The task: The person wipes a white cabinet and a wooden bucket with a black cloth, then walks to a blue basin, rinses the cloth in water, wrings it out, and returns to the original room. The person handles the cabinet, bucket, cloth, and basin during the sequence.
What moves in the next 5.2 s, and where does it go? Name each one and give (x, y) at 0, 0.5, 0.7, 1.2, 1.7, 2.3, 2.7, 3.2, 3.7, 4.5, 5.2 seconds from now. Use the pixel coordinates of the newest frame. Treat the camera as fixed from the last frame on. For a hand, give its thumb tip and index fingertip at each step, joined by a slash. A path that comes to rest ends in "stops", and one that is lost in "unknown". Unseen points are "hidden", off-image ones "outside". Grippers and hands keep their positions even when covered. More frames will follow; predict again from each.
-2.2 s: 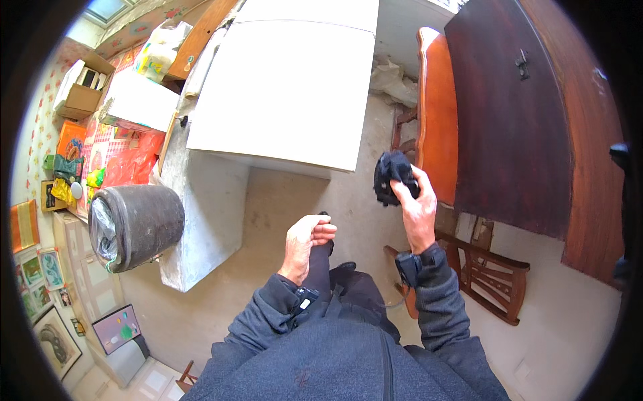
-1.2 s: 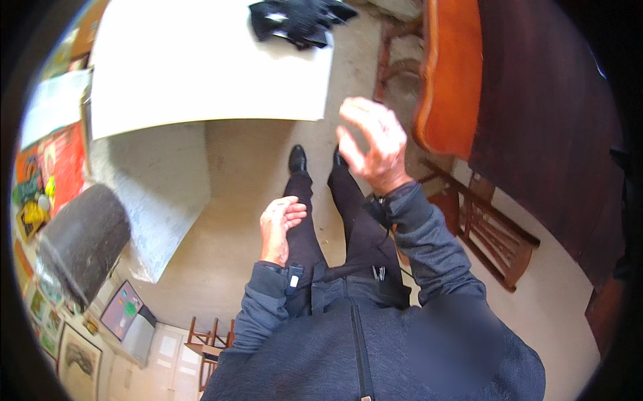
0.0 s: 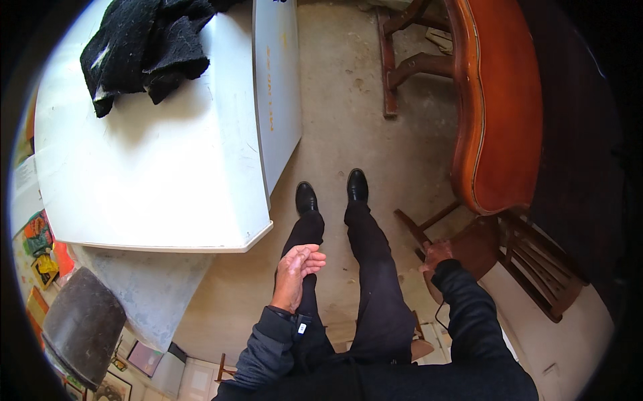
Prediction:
black cloth: (146, 50) (146, 50) (146, 50) (146, 50) (146, 50) (146, 50) (146, 50) (170, 70) (277, 104) (268, 47) (295, 175)
wooden chair with brown seat: (490, 246) (488, 251) (487, 249) (490, 252) (491, 258) (483, 263) stops
left hand: (305, 249)/(315, 249) (304, 248)/(315, 247) (308, 246)/(319, 246) (320, 246)/(330, 248) (308, 255)/(318, 257) (306, 267)/(319, 264) (127, 293)/(117, 265) (109, 169)/(85, 141) (108, 189)/(83, 149) (104, 199)/(79, 154) (117, 177)/(94, 143)
right hand: (421, 271)/(430, 248) (412, 272)/(420, 250) (413, 268)/(419, 246) (427, 253)/(450, 237) (431, 255)/(454, 241) (408, 253)/(418, 241) (356, 212)/(373, 154) (183, 112)/(161, 77) (279, 126)/(281, 83) (273, 69)/(276, 36) (295, 186)/(288, 156)

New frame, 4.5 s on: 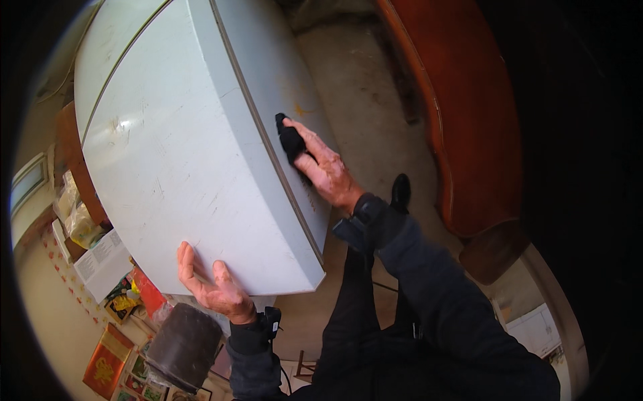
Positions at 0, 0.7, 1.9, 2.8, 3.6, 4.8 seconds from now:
black cloth: (290, 140) (337, 221) (269, 245) (192, 246) (177, 260) (274, 289)
left hand: (217, 268)/(187, 247) (221, 253)/(196, 238) (256, 259)/(264, 240) (190, 262)/(189, 248) (175, 275)/(174, 262) (260, 300)/(274, 287)
right hand: (301, 156)/(292, 125) (337, 231)/(329, 208) (265, 230)/(232, 203) (262, 232)/(235, 190) (274, 222)/(243, 188) (298, 317)/(271, 292)

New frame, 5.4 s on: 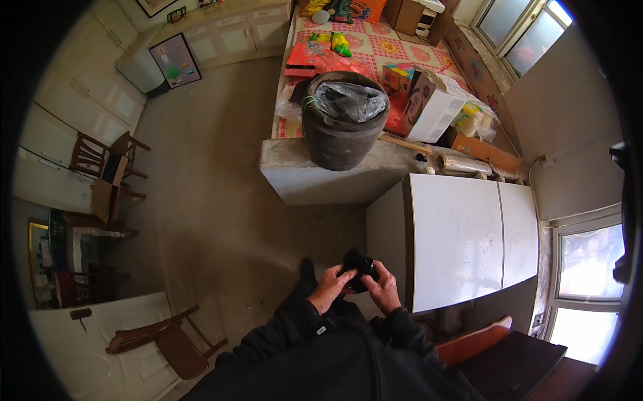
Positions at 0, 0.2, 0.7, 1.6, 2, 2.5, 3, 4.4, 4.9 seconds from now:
black cloth: (358, 271) (356, 256) (355, 236) (374, 207) (361, 204) (332, 189) (343, 177) (303, 205) (350, 200)
left hand: (354, 269)/(358, 268) (349, 255)/(352, 255) (347, 237)/(352, 242) (362, 215)/(364, 221) (348, 217)/(353, 222) (303, 229)/(311, 230) (293, 222)/(301, 223) (300, 214)/(302, 212) (339, 209)/(337, 212)
right hand: (364, 275)/(367, 264) (361, 262)/(365, 256) (359, 242)/(359, 236) (383, 208)/(379, 200) (364, 201)/(369, 191) (330, 198)/(335, 184) (346, 181)/(347, 172) (312, 202)/(307, 202) (357, 195)/(349, 194)

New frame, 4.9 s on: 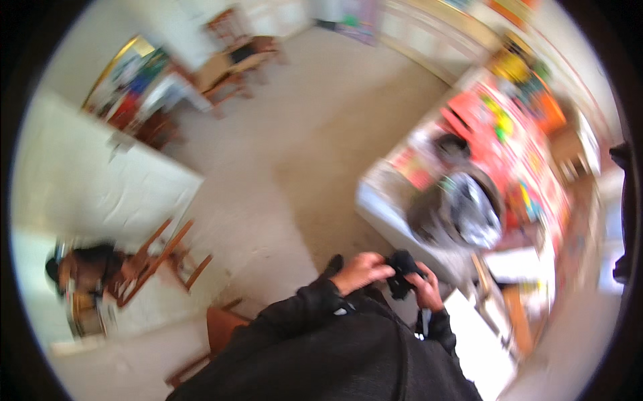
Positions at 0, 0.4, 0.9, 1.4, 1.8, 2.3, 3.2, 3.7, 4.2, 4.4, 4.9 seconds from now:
black cloth: (402, 273) (444, 278) (479, 263) (481, 252) (479, 250) (475, 253) (490, 222) (487, 234) (482, 228) (486, 223) (470, 219)
left hand: (389, 272)/(385, 271) (398, 229)/(397, 222) (439, 202)/(427, 177) (438, 201)/(430, 180) (438, 198)/(426, 176) (468, 221)/(470, 217) (448, 206)/(459, 195) (441, 192)/(435, 164) (433, 189)/(434, 164) (430, 190)/(430, 166) (428, 187)/(427, 163)
right hand: (409, 275)/(405, 267) (452, 283)/(449, 278) (474, 274)/(481, 267) (482, 253)/(481, 245) (477, 255)/(478, 249) (474, 258)/(474, 250) (489, 231)/(492, 222) (484, 242)/(488, 232) (482, 238)/(486, 225) (486, 234)/(489, 220) (468, 230)/(473, 218)

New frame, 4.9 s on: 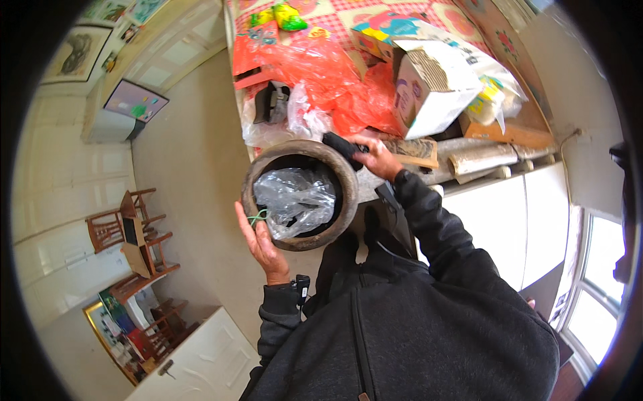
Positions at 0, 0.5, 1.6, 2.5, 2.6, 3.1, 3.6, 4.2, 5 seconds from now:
black cloth: (344, 149) (356, 181) (357, 207) (359, 197) (360, 191) (351, 237) (352, 223) (360, 191) (346, 210)
left hand: (259, 225)/(240, 203) (248, 230)/(233, 204) (251, 232)/(234, 203) (251, 232)/(233, 203) (250, 231)/(232, 203) (257, 221)/(232, 196) (258, 212)/(235, 190) (255, 215)/(232, 193) (260, 212)/(239, 190)
right hand: (354, 159)/(344, 144) (362, 197)/(360, 177) (365, 227)/(360, 198) (358, 209)/(361, 197) (362, 204)/(365, 188) (348, 247)/(353, 230) (345, 236)/(354, 222) (354, 205)/(364, 189) (344, 212)/(354, 202)

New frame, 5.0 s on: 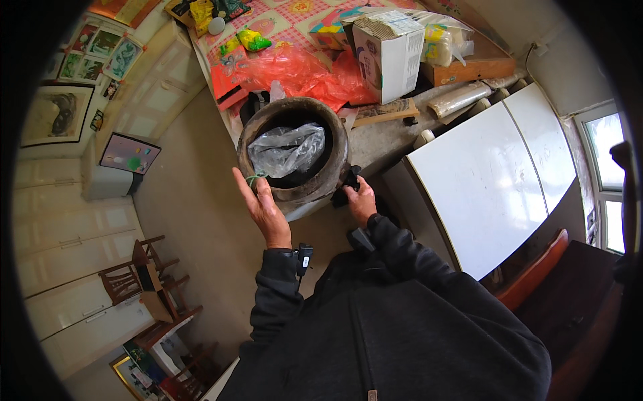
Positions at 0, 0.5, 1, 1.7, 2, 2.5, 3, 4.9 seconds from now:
black cloth: (348, 184) (361, 150) (343, 190) (316, 232) (325, 228) (282, 200) (346, 190) (307, 201)
left hand: (259, 182)/(236, 170) (261, 180)/(239, 169) (264, 178)/(242, 168) (316, 234)/(305, 212) (319, 231)/(313, 215) (279, 203)/(264, 198) (350, 192)/(328, 191) (299, 204)/(298, 205)
right hand: (347, 186)/(354, 175) (358, 158)/(361, 145) (334, 200)/(341, 181) (320, 256)/(313, 220) (344, 202)/(343, 193) (344, 117)/(338, 106) (348, 117)/(343, 108) (349, 116)/(345, 106)

